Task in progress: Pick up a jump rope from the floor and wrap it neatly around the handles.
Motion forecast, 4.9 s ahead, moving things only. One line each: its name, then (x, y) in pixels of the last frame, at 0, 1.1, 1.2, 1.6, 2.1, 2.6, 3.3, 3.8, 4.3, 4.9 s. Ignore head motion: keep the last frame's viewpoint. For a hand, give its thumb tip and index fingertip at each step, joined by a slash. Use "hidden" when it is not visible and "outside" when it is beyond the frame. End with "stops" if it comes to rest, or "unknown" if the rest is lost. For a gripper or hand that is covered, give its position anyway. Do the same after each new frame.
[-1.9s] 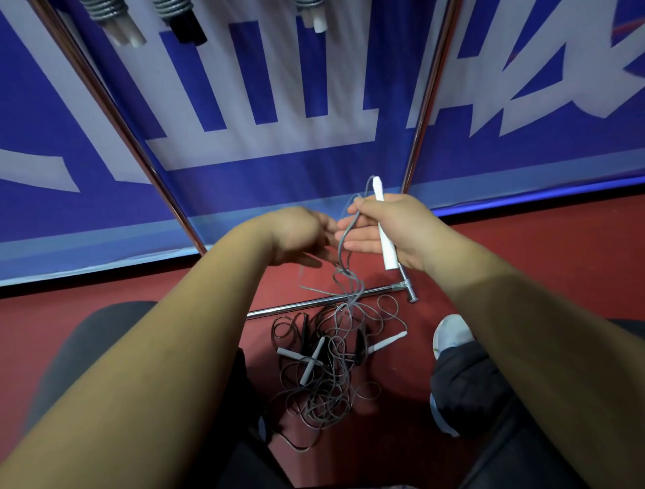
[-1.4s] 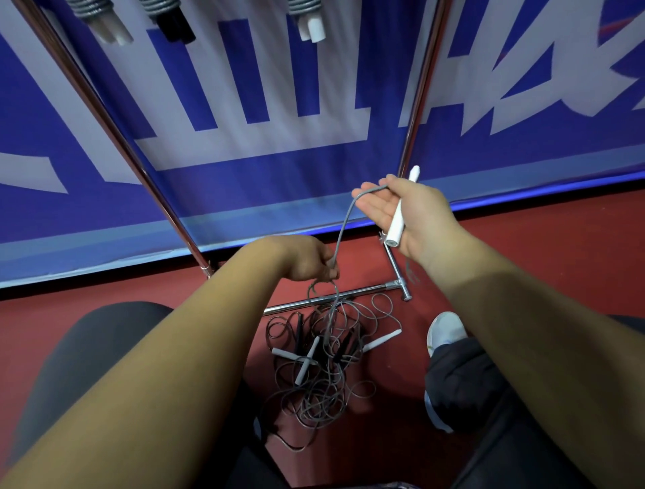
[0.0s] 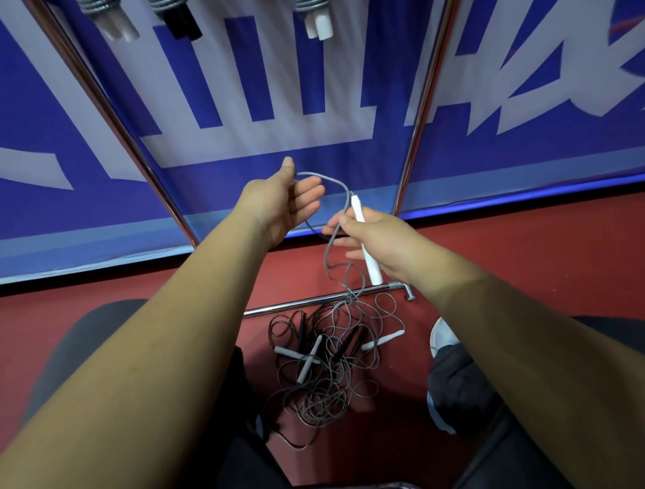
gray jump rope with white handles: (365, 240) (378, 265) (372, 254) (384, 222) (387, 253) (383, 221) (369, 251) (392, 214) (375, 246) (385, 219)
left hand: (293, 162)/(305, 179) (307, 180)/(316, 192) (297, 186)/(308, 196) (327, 266)/(347, 263) (341, 200)/(344, 210) (322, 263)/(347, 259) (299, 189)/(310, 194) (333, 273)/(350, 273) (320, 193)/(331, 192) (323, 277)/(349, 275)
right hand: (340, 215)/(330, 224) (344, 252)/(335, 261) (340, 242)/(334, 250) (357, 200)/(352, 204) (357, 242)/(350, 248) (360, 192)/(355, 201) (342, 236)/(331, 246) (379, 185)/(373, 194) (352, 221)/(341, 242) (366, 190)/(362, 197)

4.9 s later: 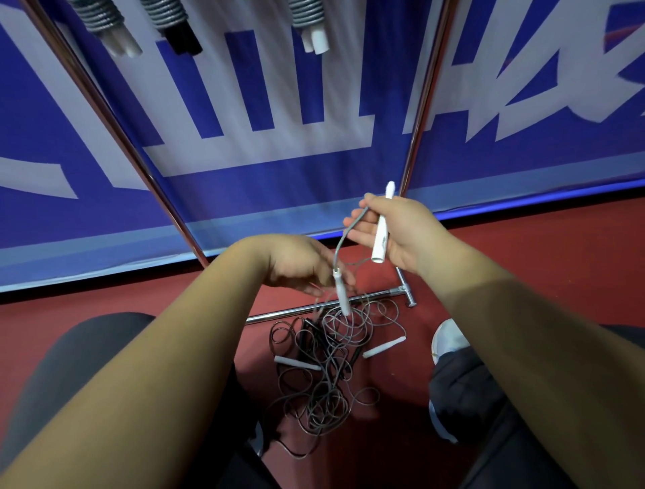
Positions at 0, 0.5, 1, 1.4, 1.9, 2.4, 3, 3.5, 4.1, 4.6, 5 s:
gray jump rope with white handles: (382, 227) (366, 257) (361, 262) (359, 260) (354, 236) (348, 225) (343, 223) (346, 215) (347, 211) (381, 183) (380, 189)
left hand: (321, 284)/(348, 283) (348, 241)/(343, 239) (325, 229)/(329, 218) (325, 228)/(334, 225) (320, 210)/(329, 216) (329, 184)/(328, 196) (330, 187)/(330, 197) (334, 188)/(332, 190) (305, 159)/(316, 185) (346, 273)/(351, 275) (311, 246)/(321, 243)
right hand: (363, 199)/(359, 205) (361, 229)/(350, 245) (336, 233)/(332, 256) (325, 238)/(327, 255) (347, 258)/(344, 246) (337, 234)/(336, 232) (323, 246)/(327, 235) (320, 241)/(331, 235) (329, 232)/(328, 232) (357, 196)/(346, 189) (360, 209)/(354, 199)

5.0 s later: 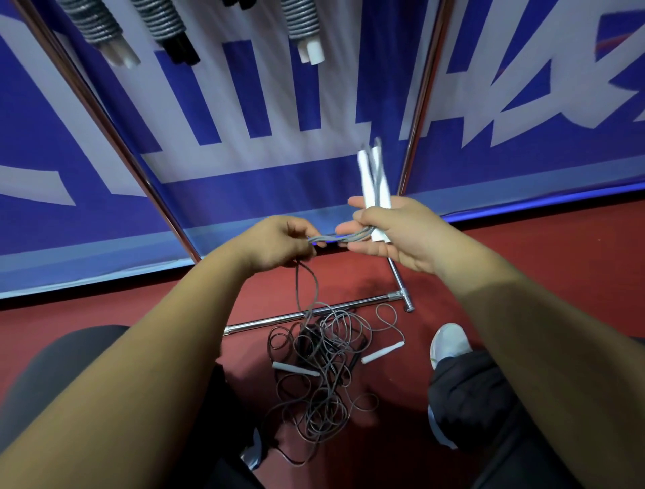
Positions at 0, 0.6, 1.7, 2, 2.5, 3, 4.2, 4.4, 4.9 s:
gray jump rope with white handles: (376, 196) (326, 286) (345, 221) (346, 217) (328, 227) (344, 207) (345, 213) (332, 220) (321, 256)
left hand: (308, 252)/(318, 249) (318, 244)/(321, 234) (321, 253)/(302, 249) (325, 215)/(310, 229) (329, 195)/(322, 215) (319, 176)/(322, 208) (316, 254)/(320, 261) (316, 245)/(313, 258) (310, 237)/(330, 235)
right hand: (356, 216)/(351, 206) (334, 325)/(310, 304) (337, 245)/(334, 235) (337, 242)/(336, 231) (314, 254)/(324, 249) (337, 228)/(345, 223) (341, 225)/(346, 228) (332, 240)/(335, 244) (324, 279)/(313, 281)

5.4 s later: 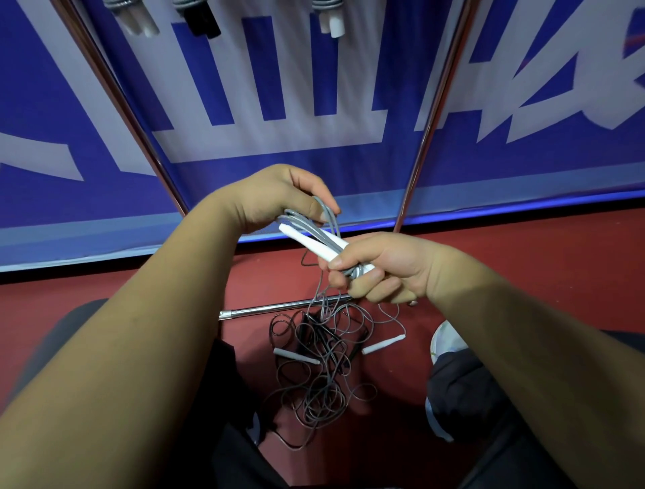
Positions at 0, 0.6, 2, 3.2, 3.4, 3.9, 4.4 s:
gray jump rope with white handles: (331, 249) (358, 208) (349, 211) (354, 225) (354, 216) (365, 203) (358, 212)
left hand: (321, 218)/(333, 212) (331, 222)/(335, 207) (325, 248)/(321, 241) (315, 221)/(334, 206) (315, 230)/(321, 224) (324, 223)/(321, 227) (323, 234)/(332, 228)
right hand: (333, 269)/(326, 267) (344, 212)/(347, 223) (341, 219)/(344, 228) (342, 233)/(348, 242) (357, 190)/(348, 231) (366, 205)/(352, 221) (359, 215)/(352, 233)

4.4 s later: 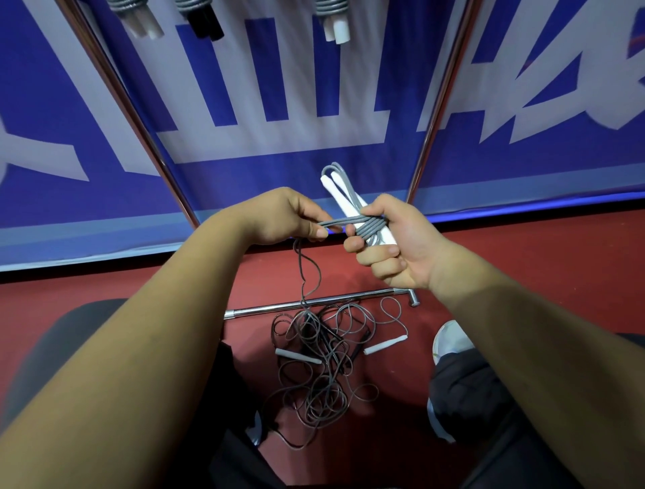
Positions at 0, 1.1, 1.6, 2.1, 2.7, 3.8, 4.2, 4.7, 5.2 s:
gray jump rope with white handles: (360, 213) (346, 249) (356, 225) (376, 204) (366, 201) (335, 255) (357, 233) (367, 217) (362, 218)
left hand: (325, 234)/(334, 229) (329, 224)/(339, 215) (326, 238)/(318, 241) (340, 189)/(346, 209) (319, 238)/(327, 234) (336, 215)/(335, 205) (322, 210)/(336, 201) (327, 223)/(322, 222) (319, 231)/(325, 238)
right hand: (361, 215)/(354, 233) (344, 253)/(340, 257) (352, 206)/(348, 225) (373, 193)/(367, 211) (361, 192)/(359, 208) (331, 254)/(327, 269) (352, 213)/(340, 229) (363, 199)/(346, 220) (358, 206)/(345, 225)

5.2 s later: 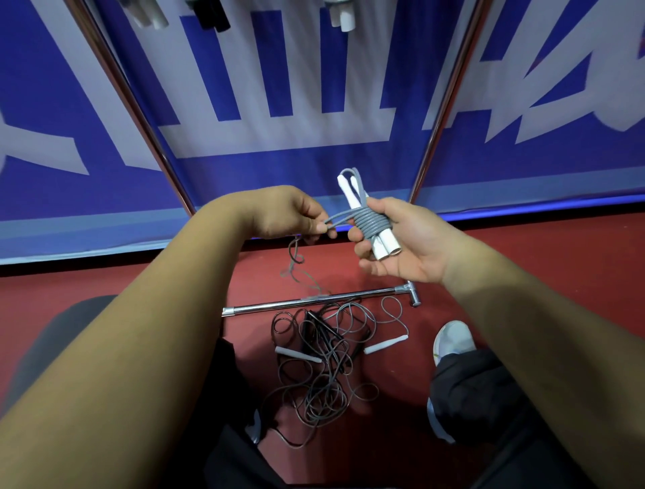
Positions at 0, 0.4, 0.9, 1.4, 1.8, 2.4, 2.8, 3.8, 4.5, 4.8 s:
gray jump rope with white handles: (368, 217) (372, 220) (374, 222) (354, 252) (348, 276) (367, 233) (376, 227) (356, 256) (351, 266) (365, 247)
left hand: (323, 229)/(330, 236) (325, 236)/(337, 237) (328, 229)/(331, 234) (330, 233)/(339, 234) (337, 222)/(346, 215) (330, 245)/(323, 237) (343, 212)/(337, 228) (321, 236)/(340, 237) (329, 214)/(333, 204) (327, 226)/(327, 218)
right hand: (364, 205)/(351, 224) (357, 202)/(357, 227) (358, 207)/(353, 225) (340, 249)/(308, 253) (329, 275)/(336, 284) (359, 200)/(357, 232) (368, 205)/(365, 225) (346, 245)/(317, 282) (338, 256)/(329, 269) (354, 232)/(346, 243)

